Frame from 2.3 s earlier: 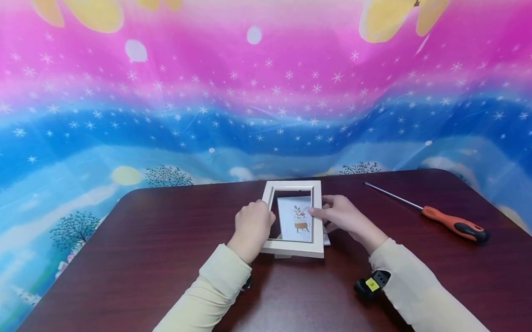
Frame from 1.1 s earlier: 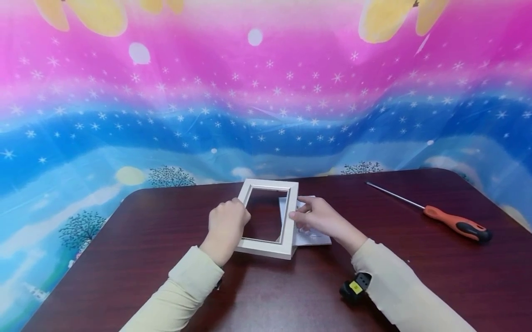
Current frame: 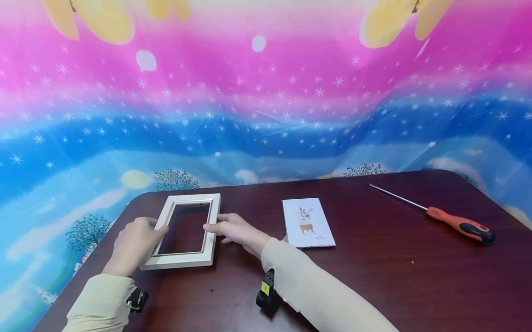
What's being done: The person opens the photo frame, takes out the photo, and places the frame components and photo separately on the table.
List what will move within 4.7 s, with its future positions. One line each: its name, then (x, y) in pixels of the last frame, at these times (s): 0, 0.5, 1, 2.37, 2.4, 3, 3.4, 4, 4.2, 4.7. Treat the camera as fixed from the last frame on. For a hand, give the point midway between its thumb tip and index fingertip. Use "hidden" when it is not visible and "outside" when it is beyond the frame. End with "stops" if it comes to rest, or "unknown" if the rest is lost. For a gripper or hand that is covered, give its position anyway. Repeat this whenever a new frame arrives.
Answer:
left hand: (164, 226) (156, 228) (156, 231) (172, 215) (174, 215) (207, 211) (232, 211) (261, 215) (265, 216) (265, 220)
right hand: (211, 221) (197, 224) (195, 223) (202, 220) (202, 220) (223, 219) (246, 223) (277, 225) (289, 226) (311, 235)

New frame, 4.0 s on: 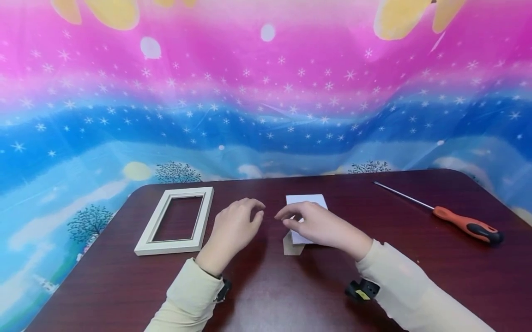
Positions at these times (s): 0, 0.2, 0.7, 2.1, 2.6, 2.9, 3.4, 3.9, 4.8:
photo with plant illustration: (308, 205) (308, 205) (308, 205) (308, 205) (312, 217) (315, 215) (311, 212) (292, 214) (305, 184)
clear frame pane: (308, 205) (308, 205) (314, 218) (320, 217) (323, 213) (328, 210) stops
right hand: (282, 222) (294, 223) (315, 233) (331, 235) (309, 240) (303, 240) (302, 238) (297, 233) (324, 178)

